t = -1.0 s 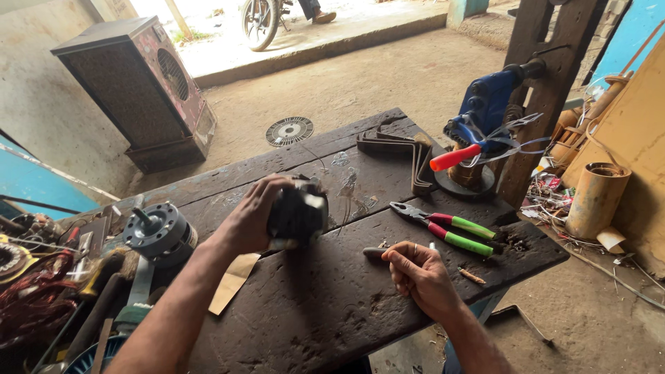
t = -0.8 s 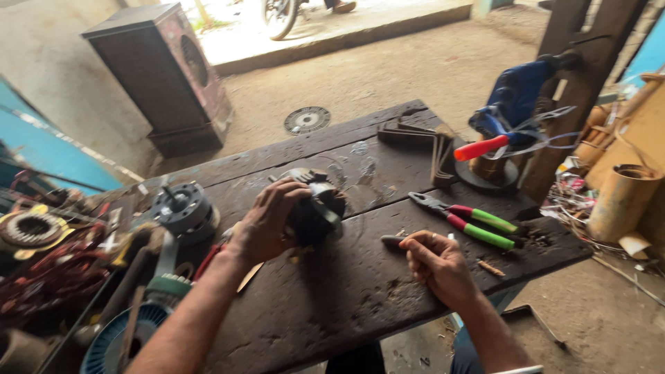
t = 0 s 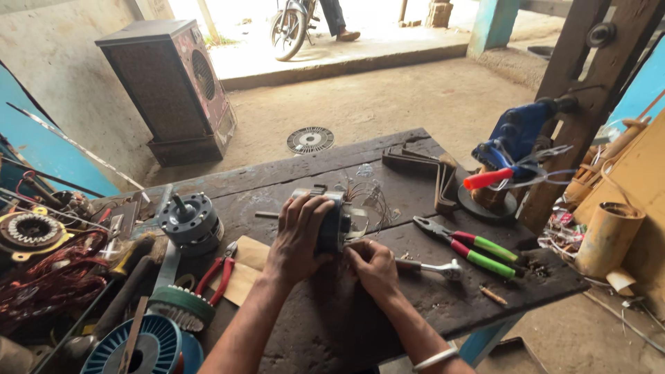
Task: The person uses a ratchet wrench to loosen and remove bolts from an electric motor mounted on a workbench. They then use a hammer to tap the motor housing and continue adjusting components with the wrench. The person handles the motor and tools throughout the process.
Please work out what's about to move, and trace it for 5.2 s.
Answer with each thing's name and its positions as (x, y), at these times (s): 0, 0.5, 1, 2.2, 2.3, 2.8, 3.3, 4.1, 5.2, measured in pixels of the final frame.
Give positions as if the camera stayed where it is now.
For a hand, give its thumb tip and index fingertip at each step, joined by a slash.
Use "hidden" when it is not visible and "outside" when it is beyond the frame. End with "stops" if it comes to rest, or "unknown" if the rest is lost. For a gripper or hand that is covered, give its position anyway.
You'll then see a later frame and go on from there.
left hand: (331, 261)/(328, 201) (331, 260)/(326, 202) (331, 261)/(328, 203) (332, 260)/(327, 204) (331, 260)/(326, 204) (332, 260)/(327, 201) (333, 259)/(327, 202) (339, 248)/(330, 185) (336, 247)/(327, 188)
right hand: (346, 248)/(345, 248) (348, 249)/(347, 254) (347, 250)/(348, 256) (348, 253)/(348, 256) (348, 254)/(349, 257) (350, 251)/(350, 253) (349, 255)/(346, 251) (354, 237)/(352, 233) (354, 238)/(352, 241)

